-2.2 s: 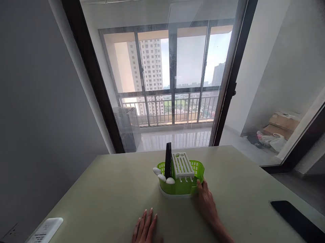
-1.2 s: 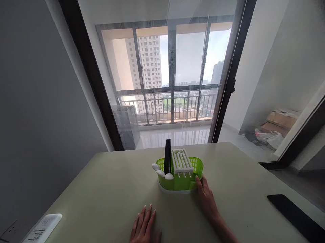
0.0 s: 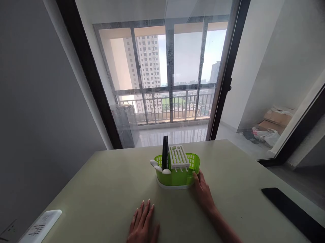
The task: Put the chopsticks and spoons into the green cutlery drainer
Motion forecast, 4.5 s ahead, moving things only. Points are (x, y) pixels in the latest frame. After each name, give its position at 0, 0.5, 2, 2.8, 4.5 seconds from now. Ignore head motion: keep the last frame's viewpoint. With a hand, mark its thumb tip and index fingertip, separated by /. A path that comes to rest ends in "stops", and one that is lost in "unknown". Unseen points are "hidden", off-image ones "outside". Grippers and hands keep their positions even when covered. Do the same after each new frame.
bunch of black chopsticks: (166, 154) (166, 154) (165, 152) (127, 143) (112, 219)
left hand: (152, 224)/(154, 205) (152, 224)/(154, 205) (170, 139)/(170, 141) (115, 135)/(118, 133) (126, 171)/(118, 174)

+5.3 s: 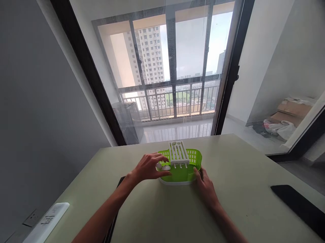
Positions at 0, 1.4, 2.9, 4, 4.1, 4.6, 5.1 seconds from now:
green cutlery drainer: (179, 165) (179, 165) (179, 165) (179, 165) (178, 166) (159, 158) (133, 156)
bunch of white spoons: (163, 167) (160, 161) (134, 202) stops
left hand: (171, 175)/(168, 164) (162, 162)/(158, 159) (141, 189)/(133, 189) (164, 149)/(161, 144) (185, 156)/(178, 145) (162, 156)/(164, 142) (134, 150)/(132, 141)

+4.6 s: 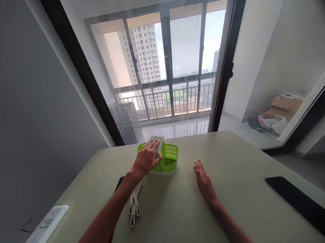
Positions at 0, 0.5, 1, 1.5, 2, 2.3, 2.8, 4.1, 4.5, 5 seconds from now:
green cutlery drainer: (158, 157) (132, 156) (130, 157) stops
left hand: (160, 154)/(162, 141) (132, 150)/(131, 141) (133, 151)/(132, 141) (194, 175)/(193, 167) (189, 175)/(197, 181) (188, 175)/(195, 182) (187, 176)/(193, 186) stops
right hand: (196, 166)/(198, 159) (194, 168)/(195, 160) (193, 170)/(194, 163) (187, 180)/(185, 184) (182, 191)/(180, 196) (181, 190)/(179, 196) (182, 189)/(180, 196) (179, 189)/(182, 198) stops

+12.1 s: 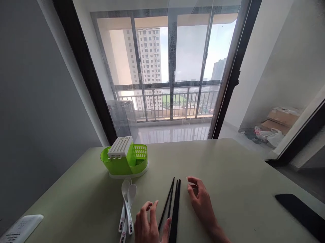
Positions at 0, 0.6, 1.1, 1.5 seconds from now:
bunch of white spoons: (127, 206) (128, 202) (131, 197) (171, 192)
left hand: (163, 216)/(157, 202) (127, 206)/(120, 207) (128, 202)/(128, 213) (168, 200)/(169, 209)

